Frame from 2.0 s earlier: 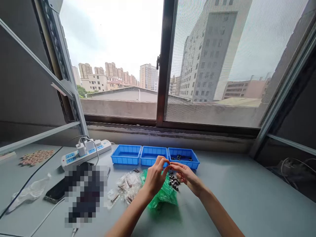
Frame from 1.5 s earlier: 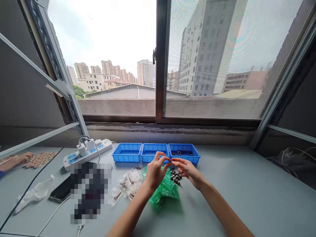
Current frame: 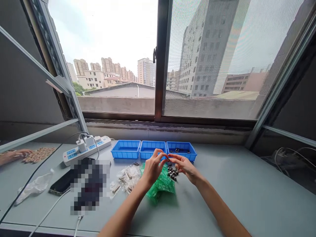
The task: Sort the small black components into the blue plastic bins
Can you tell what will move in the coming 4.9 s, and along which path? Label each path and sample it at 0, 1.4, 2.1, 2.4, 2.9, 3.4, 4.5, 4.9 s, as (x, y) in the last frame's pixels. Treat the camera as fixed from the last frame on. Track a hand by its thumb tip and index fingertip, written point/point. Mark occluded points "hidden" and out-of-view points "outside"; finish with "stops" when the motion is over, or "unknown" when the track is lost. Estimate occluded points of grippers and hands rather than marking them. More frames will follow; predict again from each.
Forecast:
small black component: (167, 157) (180, 150) (186, 148) hidden hidden hidden hidden hidden
left hand: (166, 159)/(167, 158) (165, 160)/(167, 162) (167, 160)/(167, 162) (166, 161)/(167, 162) (165, 160)/(167, 161) (167, 163)/(166, 165) (166, 160)/(166, 160) (165, 159)/(166, 159)
right hand: (169, 161)/(167, 157) (179, 149)/(179, 151) (185, 146)/(183, 148) (180, 148)/(179, 150) (171, 164)/(174, 167) (169, 168)/(172, 169) (172, 171)/(172, 171) (172, 169)/(173, 172)

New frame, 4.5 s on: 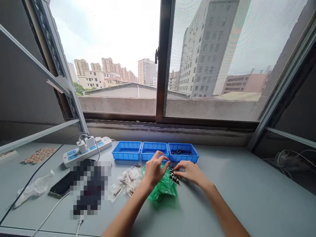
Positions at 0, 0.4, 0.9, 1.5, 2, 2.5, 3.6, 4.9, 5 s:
small black component: hidden hidden (171, 170) (173, 163) (174, 160) (170, 160) (173, 157) (186, 151) (186, 151)
left hand: (168, 161)/(167, 161) (167, 161)/(168, 160) (167, 161)/(168, 160) (172, 166)/(172, 166) (173, 165)/(171, 165) (170, 163)/(170, 161) (174, 166)/(170, 164) (167, 166)/(167, 167) (168, 166)/(168, 167)
right hand: (174, 173)/(174, 173) (174, 171)/(174, 173) (174, 172)/(171, 172) (172, 162)/(173, 163) (173, 160)/(172, 156) (170, 162)/(170, 156) (175, 155)/(171, 158) (184, 150)/(187, 149) (184, 150)/(187, 150)

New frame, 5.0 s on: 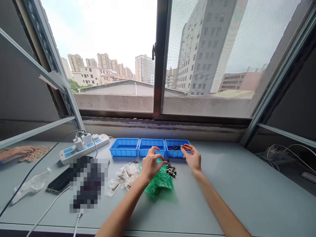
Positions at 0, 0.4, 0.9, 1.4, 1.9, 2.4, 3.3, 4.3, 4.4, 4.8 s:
left hand: (165, 162)/(164, 163) (166, 156)/(165, 158) (164, 155)/(164, 155) (161, 154)/(161, 143) (165, 160)/(164, 162) (165, 156)/(163, 161) (163, 156)/(164, 147) (164, 159)/(166, 157) stops
right hand: (180, 146)/(183, 146) (183, 145)/(183, 147) (181, 147)/(183, 145) (180, 148)/(181, 145) (171, 154)/(170, 151) (168, 163)/(167, 164) (174, 164)/(172, 167) (173, 168)/(170, 170) (173, 168)/(171, 170) (174, 165)/(173, 167)

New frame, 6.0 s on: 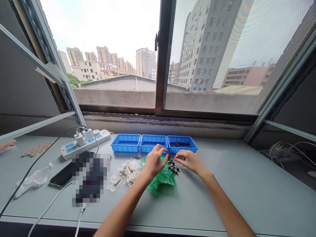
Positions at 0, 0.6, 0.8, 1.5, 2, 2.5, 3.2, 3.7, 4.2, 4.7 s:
left hand: (167, 154)/(168, 153) (166, 154)/(167, 153) (166, 154)/(167, 153) (166, 154)/(167, 153) (165, 154)/(166, 157) (167, 158)/(165, 159) (165, 157)/(166, 158) (165, 154)/(166, 156) (166, 158)/(166, 159) (166, 157)/(166, 159)
right hand: (175, 158)/(174, 161) (176, 158)/(173, 160) (175, 160)/(174, 162) (176, 160)/(172, 157) (175, 163)/(173, 161) (173, 163)/(173, 165) (174, 165)/(174, 165) (173, 165)/(173, 162) (174, 164)/(171, 163) (174, 159)/(171, 160)

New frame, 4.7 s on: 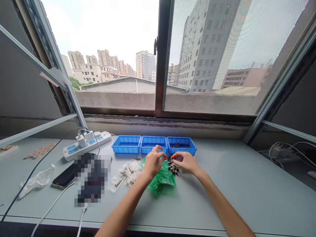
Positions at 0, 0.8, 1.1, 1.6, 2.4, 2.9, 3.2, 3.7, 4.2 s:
small black component: (171, 159) (170, 152) (169, 153) (182, 144) (179, 146) hidden hidden hidden hidden
left hand: (166, 158)/(166, 160) (167, 154)/(169, 152) (168, 154)/(170, 153) (166, 153)/(165, 156) (166, 154)/(166, 156) (167, 156)/(166, 158) (166, 155)/(167, 156) (172, 161)/(168, 162) (165, 156)/(167, 156)
right hand: (174, 160)/(171, 160) (170, 154)/(169, 152) (170, 155)/(170, 152) (182, 143)/(180, 144) (180, 146)/(178, 145) (173, 158)/(174, 161) (173, 159)/(172, 162) (170, 160)/(168, 159) (171, 161)/(168, 160)

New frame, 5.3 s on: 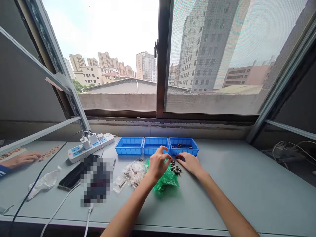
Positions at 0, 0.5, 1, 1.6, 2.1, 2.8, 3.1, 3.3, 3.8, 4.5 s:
small black component: hidden hidden hidden hidden hidden (176, 158) (174, 157) (173, 153) stops
left hand: (171, 159)/(171, 160) (171, 157)/(169, 159) (174, 162)/(169, 165) (171, 159)/(168, 162) (170, 158)/(169, 161) (170, 161)/(168, 163) (167, 157)/(169, 159) (168, 160)/(169, 161) (168, 158)/(169, 159) (169, 153)/(170, 152)
right hand: (178, 159)/(176, 159) (172, 156)/(171, 152) (172, 153)/(171, 150) (173, 152)/(173, 148) (174, 157)/(173, 153) (177, 159)/(174, 156) (174, 158)/(174, 159) (171, 153)/(173, 156) (171, 155)/(170, 153) (171, 155)/(169, 152)

